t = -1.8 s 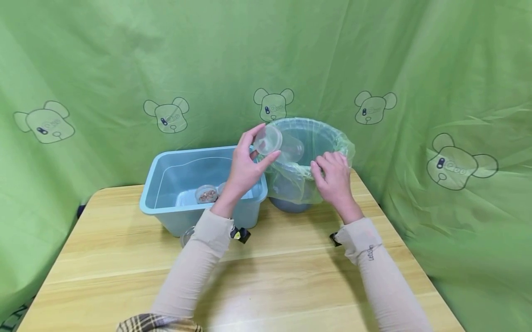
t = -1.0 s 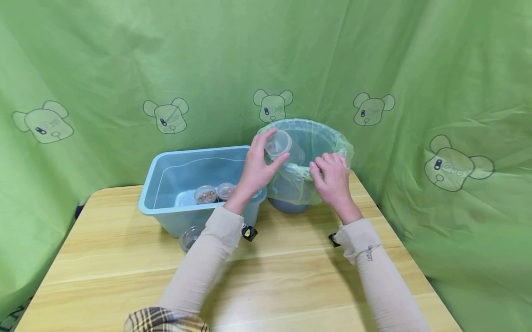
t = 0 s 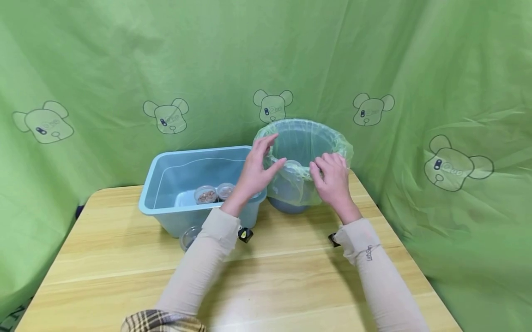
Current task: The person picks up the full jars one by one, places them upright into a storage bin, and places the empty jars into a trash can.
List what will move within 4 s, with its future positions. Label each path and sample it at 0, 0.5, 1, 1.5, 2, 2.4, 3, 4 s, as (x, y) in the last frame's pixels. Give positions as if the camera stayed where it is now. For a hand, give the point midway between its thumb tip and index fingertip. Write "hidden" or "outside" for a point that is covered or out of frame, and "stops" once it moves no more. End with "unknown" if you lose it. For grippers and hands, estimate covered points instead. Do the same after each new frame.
large clear jar with black lid: (191, 239) (191, 239) (191, 239) (191, 239) (191, 239) (199, 243) (199, 246) (198, 249)
left hand: (294, 147) (280, 150) (240, 176) (219, 219) (214, 234) (214, 236) (213, 238) (215, 241)

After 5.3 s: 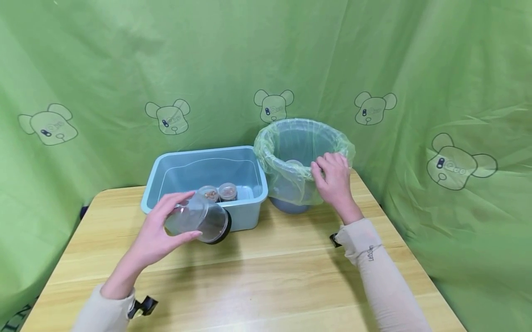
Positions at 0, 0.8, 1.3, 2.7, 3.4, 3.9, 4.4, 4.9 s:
large clear jar with black lid: (198, 219) (232, 182) (264, 156) (292, 149) (300, 150) (302, 151) (298, 149) (283, 152)
left hand: (211, 211) (237, 177) (268, 151) (302, 143) (304, 148) (306, 148) (302, 147) (293, 146)

